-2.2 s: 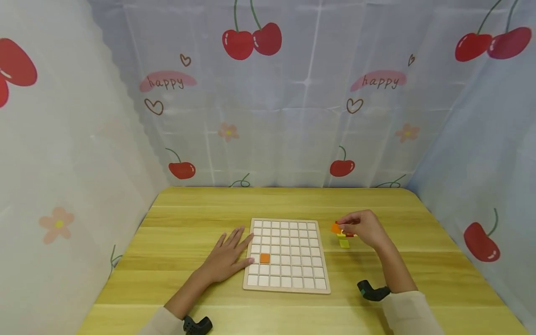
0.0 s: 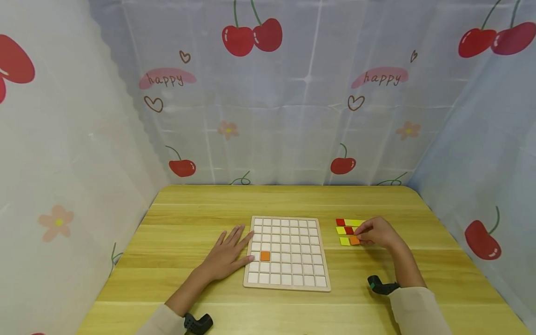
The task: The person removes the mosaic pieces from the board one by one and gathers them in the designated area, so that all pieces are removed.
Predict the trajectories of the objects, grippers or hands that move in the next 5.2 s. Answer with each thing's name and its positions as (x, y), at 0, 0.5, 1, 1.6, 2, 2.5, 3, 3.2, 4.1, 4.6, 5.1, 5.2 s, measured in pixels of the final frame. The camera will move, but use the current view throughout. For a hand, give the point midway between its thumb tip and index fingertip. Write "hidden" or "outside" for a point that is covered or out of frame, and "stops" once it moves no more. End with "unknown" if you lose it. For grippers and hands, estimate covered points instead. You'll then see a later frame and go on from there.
right hand: (360, 237) (359, 234) (349, 229) (331, 230) (318, 232) (301, 243) (285, 252) (279, 253) (273, 255) stops

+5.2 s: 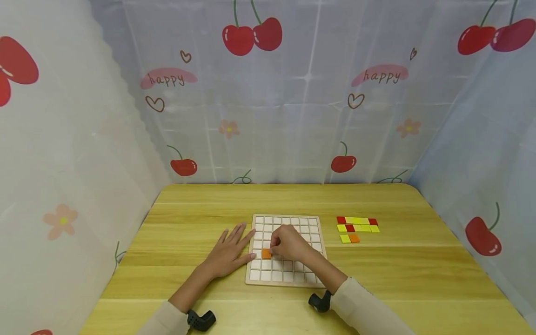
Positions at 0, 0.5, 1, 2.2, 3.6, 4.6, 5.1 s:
orange square mosaic tile: (266, 254) (266, 253) (263, 252) (283, 246) (309, 234) (335, 229) (344, 230)
right hand: (273, 252) (271, 251) (268, 251) (286, 245) (315, 231) (341, 226) (350, 228)

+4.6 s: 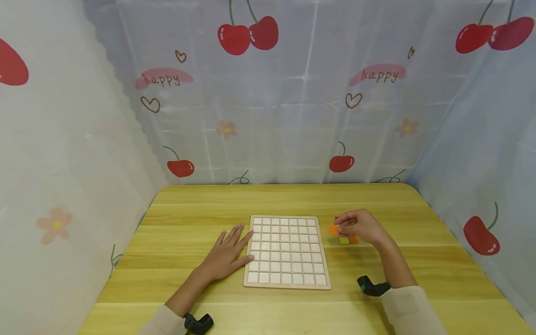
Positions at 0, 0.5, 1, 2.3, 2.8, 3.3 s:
orange square mosaic tile: (333, 230) (342, 231) (352, 231) (362, 235) (362, 237) hidden
right hand: (339, 226) (348, 228) (357, 228) (368, 232) (367, 234) unknown

